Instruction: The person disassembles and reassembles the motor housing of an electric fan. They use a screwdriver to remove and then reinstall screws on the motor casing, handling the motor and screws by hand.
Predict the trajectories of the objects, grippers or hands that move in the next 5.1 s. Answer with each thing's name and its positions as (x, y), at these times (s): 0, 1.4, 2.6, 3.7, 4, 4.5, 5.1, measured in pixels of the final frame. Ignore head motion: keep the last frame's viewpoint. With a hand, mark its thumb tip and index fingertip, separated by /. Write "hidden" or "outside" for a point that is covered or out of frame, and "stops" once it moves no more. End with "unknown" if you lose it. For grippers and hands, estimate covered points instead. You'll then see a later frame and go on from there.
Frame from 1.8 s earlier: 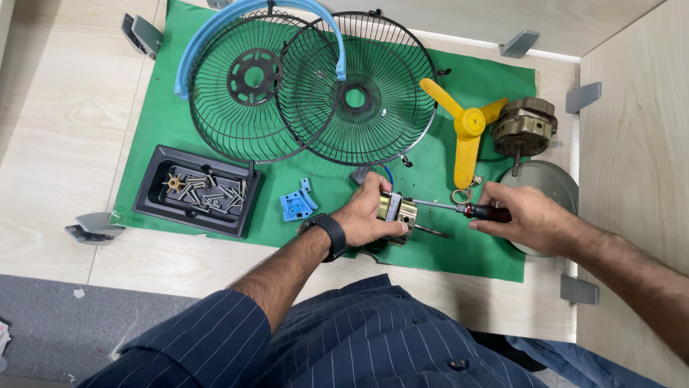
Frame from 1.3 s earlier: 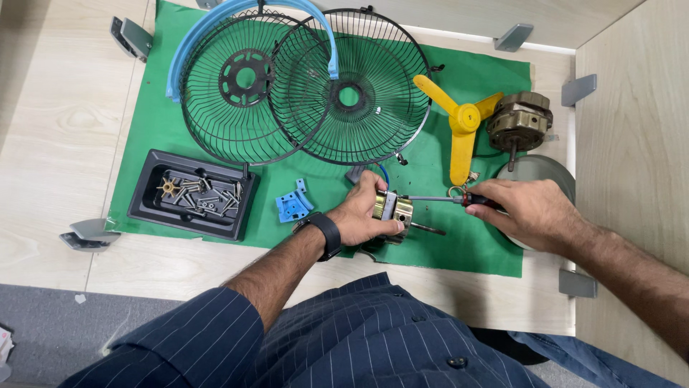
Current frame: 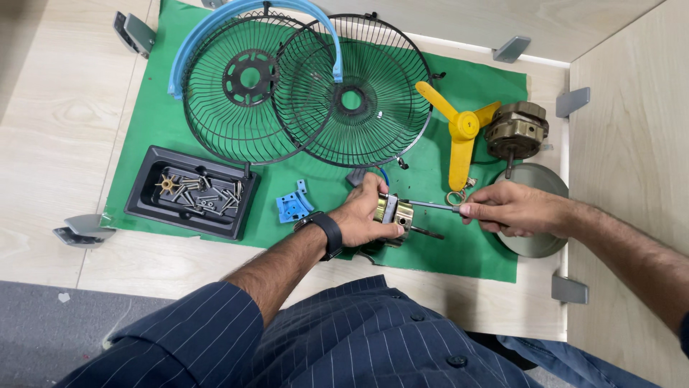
right hand: (464, 209)/(471, 224) (471, 227)/(471, 202) (467, 214)/(468, 208) (460, 209)/(461, 206) (458, 220)/(467, 204) (457, 209)/(455, 206) (458, 231)/(465, 217)

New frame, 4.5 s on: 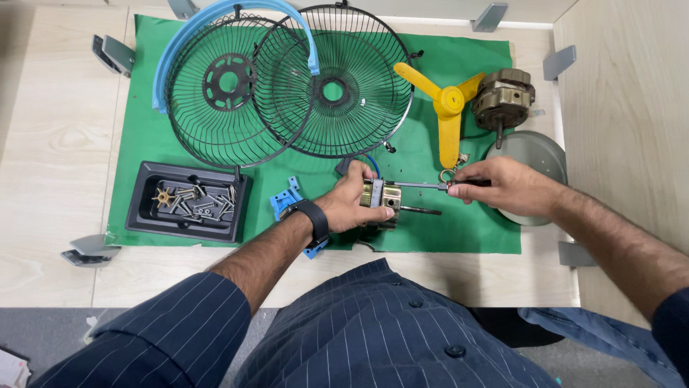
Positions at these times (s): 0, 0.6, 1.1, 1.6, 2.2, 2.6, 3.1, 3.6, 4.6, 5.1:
screwdriver with black and red handle: (441, 186) (440, 198) (443, 201) (443, 187) stops
right hand: (447, 192)/(447, 190) (452, 214)/(460, 200) (451, 216)/(462, 218) (452, 198)/(454, 181) (460, 211)/(464, 193) (455, 201)/(458, 196) (464, 196)/(473, 191) (464, 218)/(464, 199) (461, 201)/(468, 186) (464, 183)/(462, 194)

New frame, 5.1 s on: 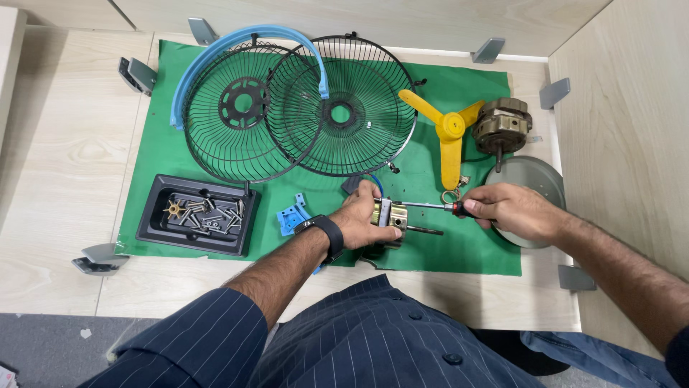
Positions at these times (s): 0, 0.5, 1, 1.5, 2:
screwdriver with black and red handle: (449, 207) (450, 207) (449, 209) (451, 214) (437, 200)
right hand: (467, 200)/(465, 210) (464, 223)/(473, 209) (454, 204)/(460, 220) (456, 217)/(477, 237) (444, 230)/(453, 204)

